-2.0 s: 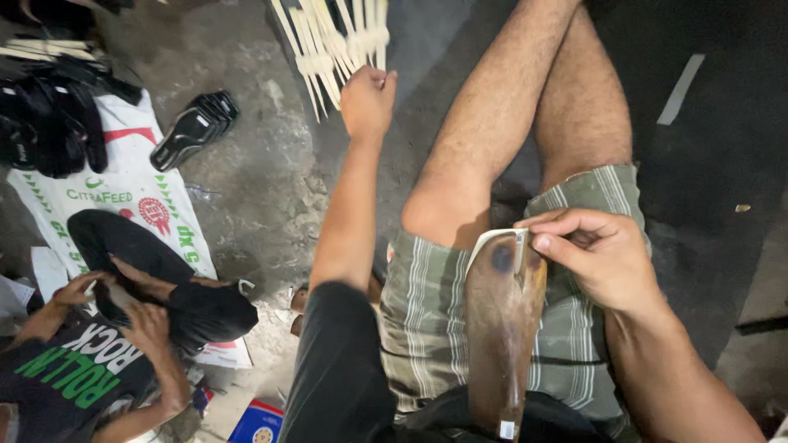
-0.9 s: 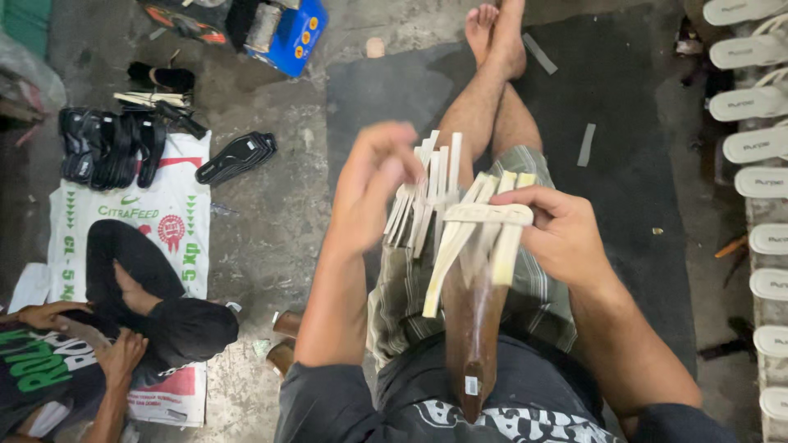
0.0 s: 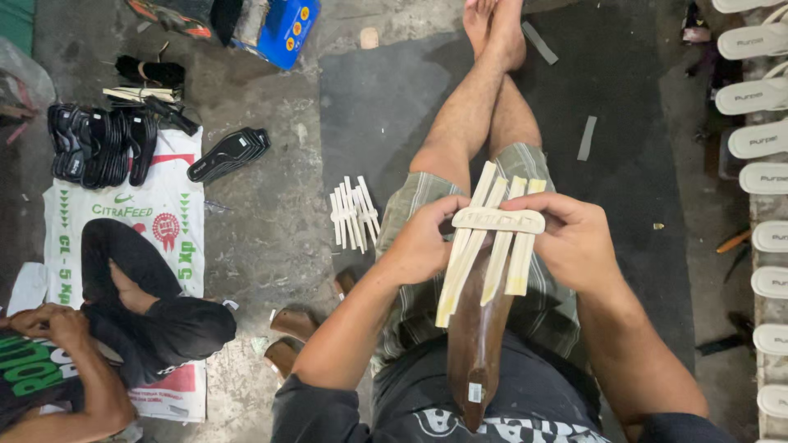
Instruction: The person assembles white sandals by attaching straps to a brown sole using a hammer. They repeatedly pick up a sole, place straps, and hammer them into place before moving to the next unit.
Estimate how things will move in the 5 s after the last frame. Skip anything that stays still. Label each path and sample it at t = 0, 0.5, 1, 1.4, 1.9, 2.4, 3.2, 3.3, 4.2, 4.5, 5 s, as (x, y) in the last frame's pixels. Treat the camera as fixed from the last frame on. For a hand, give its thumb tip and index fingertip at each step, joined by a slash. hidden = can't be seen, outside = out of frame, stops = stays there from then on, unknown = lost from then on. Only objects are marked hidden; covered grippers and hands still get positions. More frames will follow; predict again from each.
brown wooden shoe last: (477, 338) (478, 306) (481, 337) (482, 329) (478, 328) (497, 288) (495, 298) (494, 297) (504, 324) (503, 324) (491, 328)
white-edged sandal sole: hidden (484, 206) (504, 211) (488, 216) (485, 212) (494, 213) (490, 225) (490, 221) (514, 241) (511, 246) (488, 252)
white strap upper: (496, 223) (610, 234) (502, 292) (500, 293) (493, 295) (493, 305) (493, 313) (491, 313) (539, 324) (542, 326) (506, 344)
left hand: (488, 242)/(485, 213) (488, 232)/(487, 211) (487, 217)/(498, 220) (483, 275)/(501, 223) (483, 270)/(494, 218) (480, 272)/(491, 220) (477, 283)/(486, 231) (480, 279)/(487, 227) (474, 272)/(461, 273) (475, 261)/(474, 263) (522, 292)/(536, 282)
right hand: (516, 225)/(508, 202) (618, 233)/(604, 245) (502, 272)/(521, 271) (499, 269)/(515, 273) (519, 272)/(524, 281) (537, 270)/(534, 264) (533, 262)/(532, 255) (525, 269)/(518, 265) (568, 282)/(562, 256) (564, 277)/(556, 258) (528, 281)/(512, 248)

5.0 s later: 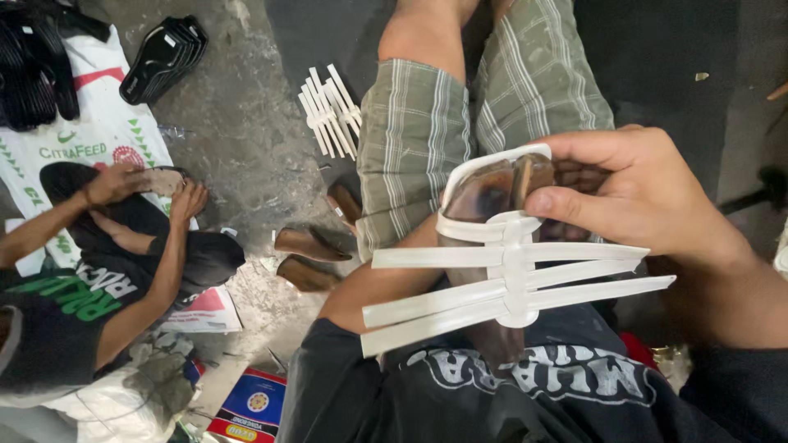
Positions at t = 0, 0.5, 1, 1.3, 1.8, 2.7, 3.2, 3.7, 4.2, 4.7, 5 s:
brown wooden shoe last: (495, 252) (517, 216) (525, 221) (527, 221) (542, 222) (664, 300) (613, 285) (463, 226) (442, 243) (494, 203) (510, 208)
white-edged sandal sole: (486, 160) (523, 99) (532, 104) (534, 106) (542, 105) (655, 235) (607, 211) (472, 132) (441, 201) (500, 116) (515, 117)
white strap upper: (513, 268) (533, 213) (546, 222) (543, 224) (567, 216) (705, 270) (621, 296) (439, 224) (418, 258) (492, 231) (527, 230)
left hand: (528, 201)/(544, 184) (497, 245)/(503, 216) (491, 277)/(492, 226) (480, 263)/(471, 190) (493, 245)/(494, 196) (505, 271)/(503, 275) (489, 280)/(542, 220) (452, 266)/(467, 204) (424, 287)/(461, 215) (491, 286)/(465, 166) (532, 267)/(484, 187)
right hand: (542, 203)/(520, 158) (568, 144)/(553, 108) (656, 248)/(616, 231) (619, 273)/(602, 258) (587, 252)/(580, 217) (663, 275)/(656, 243) (632, 280)/(626, 250) (524, 268)/(528, 257) (520, 280)/(519, 276) (524, 204)/(505, 185) (599, 241)/(598, 226)

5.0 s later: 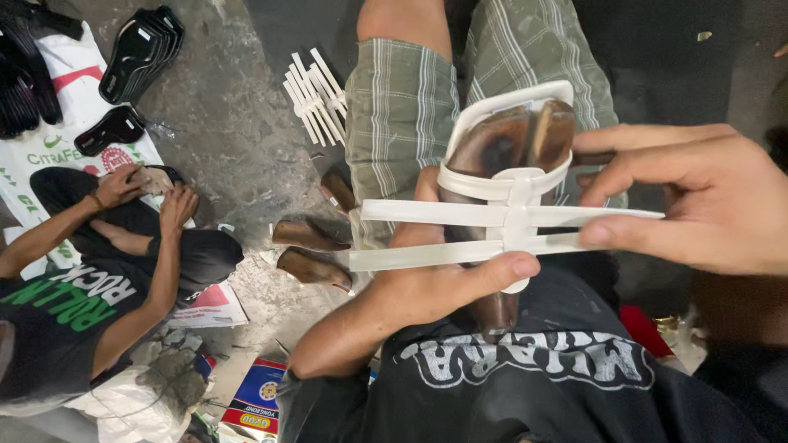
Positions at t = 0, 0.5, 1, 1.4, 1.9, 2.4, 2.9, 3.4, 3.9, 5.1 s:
brown wooden shoe last: (499, 203) (498, 209) (468, 232) (495, 254) (533, 211) (555, 237) (537, 233) (498, 197) (490, 202) (505, 211)
white-edged sandal sole: (499, 102) (502, 112) (497, 140) (525, 226) (555, 95) (557, 166) (547, 132) (494, 78) (490, 85) (547, 156)
white strap upper: (518, 224) (505, 234) (451, 229) (464, 287) (563, 213) (597, 232) (575, 228) (506, 195) (490, 200) (500, 251)
left hand: (523, 267)/(470, 180) (506, 266)/(472, 175) (436, 221)/(467, 180) (464, 268)/(519, 225) (459, 178)/(462, 167) (496, 197)/(490, 197) (489, 200)/(529, 152) (510, 258)/(474, 161) (490, 260)/(473, 169) (490, 230)/(510, 155)
right hand: (597, 231)/(596, 214) (589, 228)/(581, 214) (559, 219)/(542, 209) (558, 305)/(463, 181) (569, 125)/(557, 93) (659, 149)/(609, 129) (590, 135)/(570, 111) (604, 225)/(598, 217) (595, 225)/(592, 237) (519, 224)/(483, 123)

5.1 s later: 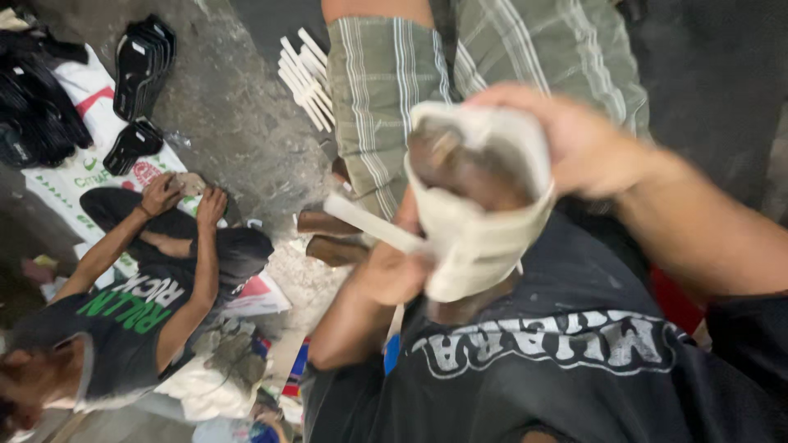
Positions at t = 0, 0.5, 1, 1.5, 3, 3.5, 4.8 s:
brown wooden shoe last: (474, 203) (558, 207) (599, 239) (483, 65) (451, 40) (463, 43) (465, 36)
white-edged sandal sole: (511, 135) (536, 123) (588, 185) (507, 92) (469, 68) (472, 77) (479, 65)
white strap upper: (474, 246) (589, 175) (621, 207) (515, 64) (471, 46) (471, 49) (480, 41)
wooden-handled hammer: hidden hidden hidden hidden outside (536, 79) (508, 117)
left hand: (450, 233)/(473, 139) (492, 208)/(473, 209) (555, 227)/(590, 167) (498, 119)/(480, 54) (384, 77)/(365, 59) (389, 68)/(375, 54) (397, 54)/(386, 44)
right hand: (490, 215)/(443, 106) (670, 24)/(605, 59) outside/(726, 86) outside/(497, 432) (644, 28)/outside (540, 138)/(529, 131) (515, 156)/(501, 141)

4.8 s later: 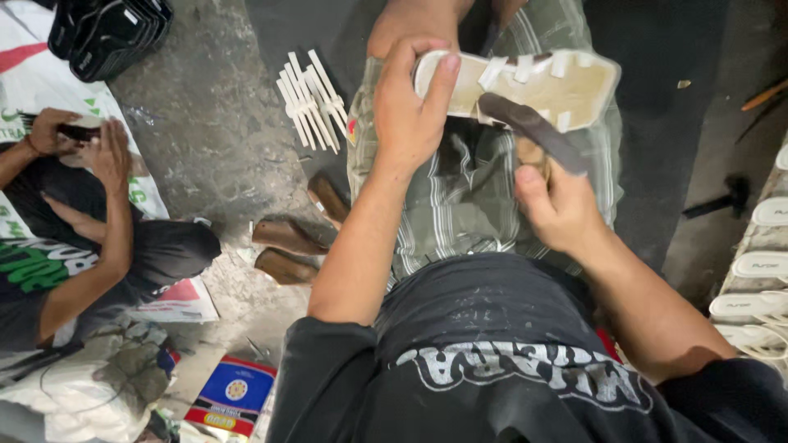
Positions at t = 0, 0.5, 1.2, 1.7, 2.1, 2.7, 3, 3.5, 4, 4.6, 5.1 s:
brown wooden shoe last: (511, 62) (510, 62) (510, 62) (506, 62) (504, 62) (501, 62) (530, 53) (521, 60) (526, 64) (511, 22) outside
white-edged sandal sole: (517, 90) (520, 90) (513, 86) (506, 92) (509, 85) (502, 89) (524, 82) (513, 88) (516, 95) (530, 50) (538, 7)
white strap upper: (523, 69) (530, 70) (522, 63) (517, 70) (520, 64) (513, 68) (530, 59) (525, 68) (528, 73) (536, 28) outside
wooden-handled hammer: (532, 141) (613, 182) (692, 207) (572, 151) (627, 152) (587, 150) outside (618, 113) (647, 109) hidden hidden
left hand: (447, 61)/(437, 50) (452, 55)/(439, 44) (443, 53)/(428, 43) (447, 47)/(434, 37) (445, 44)/(431, 35) (443, 38)/(429, 32) (448, 50)/(433, 40) (446, 55)/(435, 43) (449, 58)/(439, 43) (434, 28)/(432, 32) (440, 2)/(437, 8)
right hand: (534, 176)/(520, 162) (577, 201)/(555, 166) (626, 208)/(609, 193) (572, 188)/(568, 200) (605, 185)/(586, 201) (589, 184)/(589, 170) (673, 201)/(656, 191) (634, 154)/(613, 162) (645, 132)/(624, 158) (597, 60)/(608, 70) outside

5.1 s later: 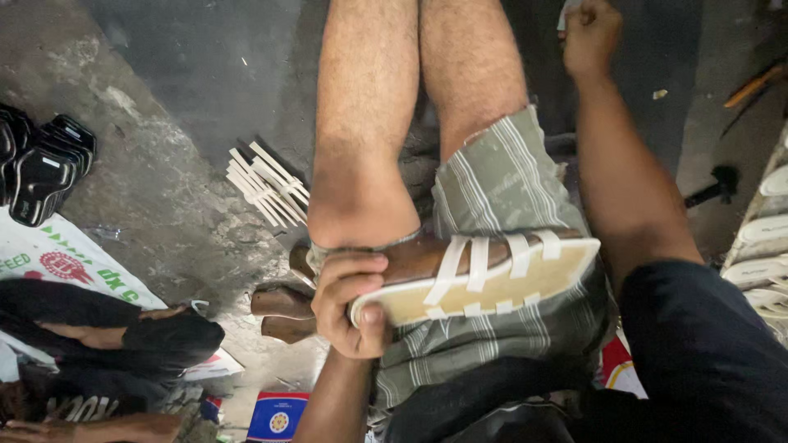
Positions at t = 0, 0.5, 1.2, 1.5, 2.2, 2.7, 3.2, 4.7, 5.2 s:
brown wooden shoe last: (443, 256) (491, 244) (491, 252) (499, 254) (477, 250) (477, 244) (473, 364) (480, 411) (480, 411)
white-edged sandal sole: (474, 285) (501, 305) (496, 318) (504, 320) (494, 312) (481, 284) (397, 409) hidden hidden
white strap upper: (480, 258) (511, 287) (509, 301) (517, 304) (499, 297) (492, 268) (500, 429) hidden hidden
flat gray strip: (568, 15) (507, 282) (503, 291) (504, 303) (509, 315) (491, 288) hidden hidden hidden
left hand: (376, 309)/(374, 280) (420, 302)/(401, 278) (450, 311)/(405, 288) (443, 317)/(409, 290) (462, 303)/(407, 292) (442, 293)/(396, 281) outside/(453, 359) (466, 317)/(464, 282) (473, 305)/(468, 265)
right hand: (559, 14)/(566, 7) (568, 285)/(565, 271) (556, 311)/(560, 295) (541, 316)/(566, 320) (478, 319)/(489, 277) (546, 268)/(575, 227) (510, 428)/outside unknown

